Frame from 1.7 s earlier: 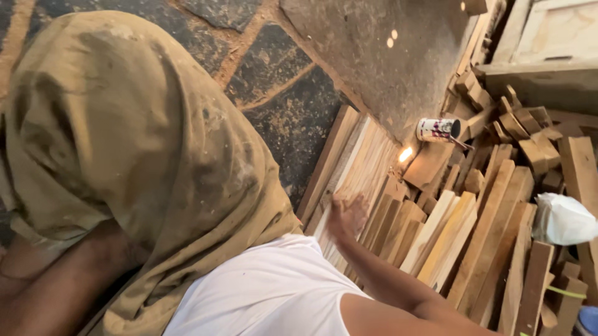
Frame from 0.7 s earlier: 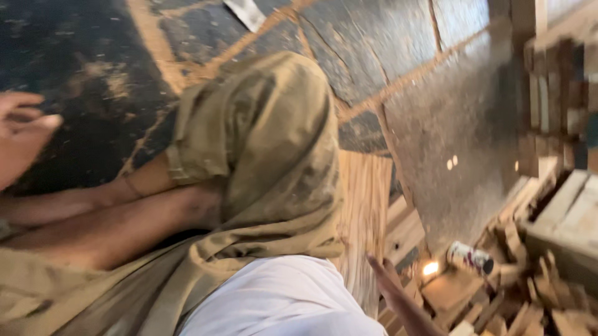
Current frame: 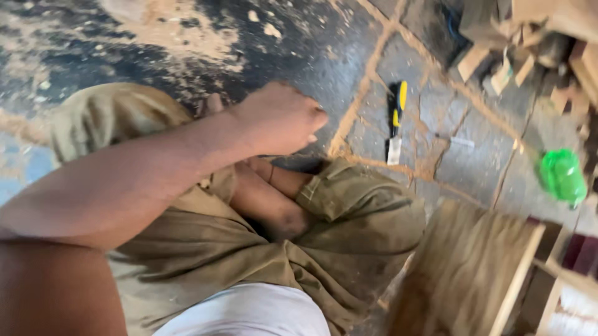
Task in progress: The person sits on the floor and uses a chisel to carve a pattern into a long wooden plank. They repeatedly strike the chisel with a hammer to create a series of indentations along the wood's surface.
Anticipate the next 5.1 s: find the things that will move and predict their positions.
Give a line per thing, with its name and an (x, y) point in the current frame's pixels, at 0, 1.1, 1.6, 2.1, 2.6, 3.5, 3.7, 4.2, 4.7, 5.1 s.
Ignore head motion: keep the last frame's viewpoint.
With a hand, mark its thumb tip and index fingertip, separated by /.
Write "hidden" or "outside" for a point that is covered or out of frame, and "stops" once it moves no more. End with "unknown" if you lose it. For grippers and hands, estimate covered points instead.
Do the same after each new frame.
long light wooden plank: (462, 275) hidden (302, 75) (313, 49) (307, 57) (309, 64) stops
wide chisel with yellow and black handle: (397, 123) (397, 123) (407, 124) (417, 124) (402, 111) (391, 92) (459, 116) (434, 109) (394, 88) (392, 93)
right hand: (423, 283)/(439, 288) (294, 87)/(303, 30) (438, 118)/(425, 127) (435, 114)/(430, 125) (396, 122)/(399, 120) (386, 99)/(389, 101) (415, 101)/(419, 100) (404, 100)/(403, 104) (393, 96)/(398, 97) (389, 102)/(398, 103)

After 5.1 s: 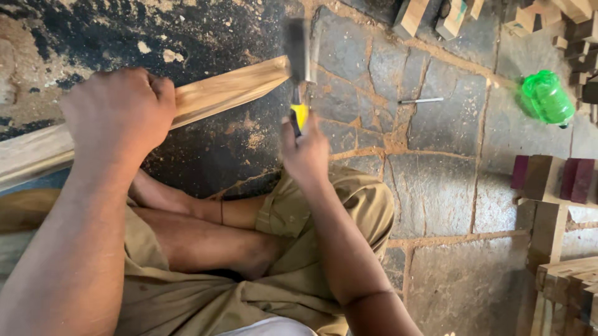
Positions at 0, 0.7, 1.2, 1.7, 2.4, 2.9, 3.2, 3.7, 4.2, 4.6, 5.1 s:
wide chisel with yellow and black handle: (298, 97) (367, 114) (314, 105) (287, 95) (311, 108) (279, 92) (306, 96) (282, 96) (294, 92) (297, 85) (345, 109)
right hand: (293, 115)/(304, 113) (311, 117)/(313, 117) (295, 120)/(300, 121) (282, 119)/(288, 119) (280, 122)/(288, 119) (274, 116)/(282, 112) (281, 113)/(290, 109) (279, 119)/(286, 115) (272, 121)/(278, 116) (276, 115)/(282, 110) (283, 122)/(291, 118)

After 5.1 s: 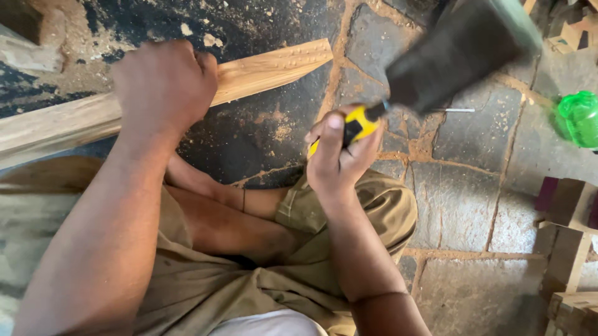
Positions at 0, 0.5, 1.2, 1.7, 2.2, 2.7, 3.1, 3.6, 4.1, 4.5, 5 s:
long light wooden plank: (224, 81) (222, 80) (228, 77) (229, 74) (193, 84) (227, 90) (228, 91) (227, 87) (230, 91) stops
wide chisel with yellow and black handle: (383, 108) (344, 94) (365, 97) (359, 106) (353, 108) (300, 103) (324, 110) (315, 97) (354, 100) (348, 98) (385, 128)
left hand: (200, 51)/(183, 67) (199, 51)/(181, 67) (209, 46)/(187, 60) (211, 47)/(186, 58) (197, 105)/(166, 88) (220, 100)/(203, 84) (222, 103)/(205, 86) (222, 104)/(205, 86) (221, 104)/(206, 90) (223, 105)/(206, 87) (225, 101)/(207, 88)
right hand: (320, 115)/(327, 112) (299, 108)/(309, 104) (310, 116)/(317, 113) (306, 116)/(316, 111) (325, 127)/(330, 125) (293, 125)/(303, 125) (310, 130)/(318, 126) (307, 120)/(316, 119) (326, 128)/(331, 124) (320, 125)/(327, 124) (332, 135)/(340, 132)

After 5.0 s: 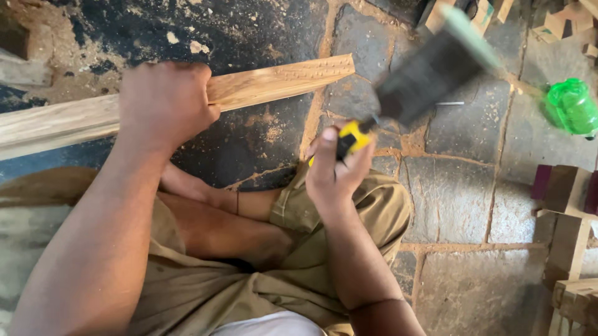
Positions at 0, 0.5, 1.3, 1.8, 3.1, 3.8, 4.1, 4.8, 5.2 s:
long light wooden plank: (219, 93) (223, 92) (225, 91) (224, 91) (221, 97) (223, 94) (219, 93) (222, 91) (197, 94)
wide chisel with yellow and black handle: (372, 121) (376, 132) (378, 126) (347, 120) (326, 113) (336, 105) (272, 95) (312, 114) (346, 103)
left hand: (213, 104)/(195, 92) (215, 101)/(200, 88) (212, 98)/(200, 89) (211, 99)/(201, 87) (206, 106)/(196, 97) (207, 99)/(197, 90) (209, 103)/(194, 91) (208, 99)/(196, 88) (182, 103)/(171, 92)
right hand: (320, 132)/(328, 128) (311, 128)/(321, 124) (309, 129)/(319, 126) (292, 125)/(304, 121) (286, 127)/(296, 123) (287, 130)/(300, 125) (265, 127)/(278, 121) (273, 129)/(284, 128) (338, 137)/(323, 126)

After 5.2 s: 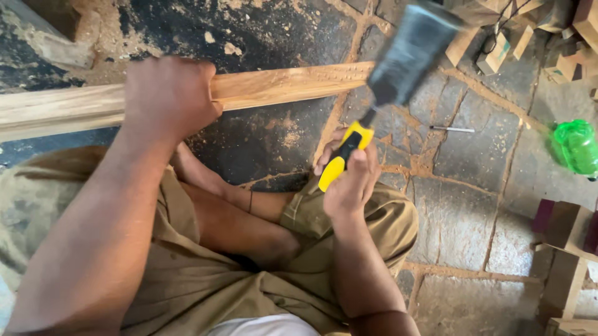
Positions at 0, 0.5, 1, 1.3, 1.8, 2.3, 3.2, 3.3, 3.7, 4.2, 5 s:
long light wooden plank: (224, 91) (248, 92) (246, 91) (249, 90) (250, 90) (248, 90) (243, 89) (238, 88) (219, 88) (245, 95) (249, 94)
wide chisel with yellow and black handle: (370, 115) (379, 144) (387, 156) (360, 114) (389, 137) (359, 143) (307, 102) (318, 101) (382, 126) (325, 115) (407, 186)
left hand: (210, 98)/(200, 87) (229, 93)/(224, 83) (230, 97)/(224, 85) (232, 98)/(226, 84) (233, 94)/(229, 83) (232, 93)/(226, 82) (231, 102)/(220, 83) (231, 101)/(218, 82) (200, 105)/(188, 93) (228, 111)/(211, 103) (232, 97)/(227, 89)
right hand: (359, 146)/(345, 134) (323, 145)/(322, 139) (330, 148)/(325, 146) (320, 133)/(321, 128) (339, 141)/(337, 137) (317, 140)/(314, 137) (301, 117)/(300, 126) (305, 118)/(304, 127) (351, 140)/(356, 137) (307, 130)/(313, 127) (342, 159)/(343, 153)

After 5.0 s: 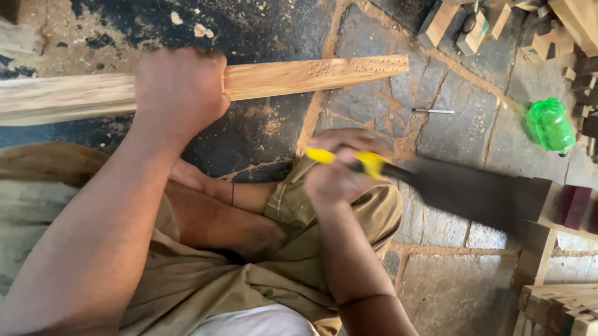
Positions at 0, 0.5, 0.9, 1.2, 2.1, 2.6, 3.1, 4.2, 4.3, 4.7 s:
wide chisel with yellow and black handle: (400, 174) (330, 111) (323, 99) (399, 120) (407, 126) (381, 129) (322, 99) (359, 106) (382, 127) (384, 130)
right hand: (335, 148)/(336, 142) (317, 120)/(309, 128) (298, 114)/(301, 112) (351, 120)/(348, 120) (354, 123)/(350, 121) (339, 125)/(337, 128) (315, 112)/(315, 114) (317, 124)/(323, 118) (322, 127)/(328, 122) (331, 124)/(331, 123)

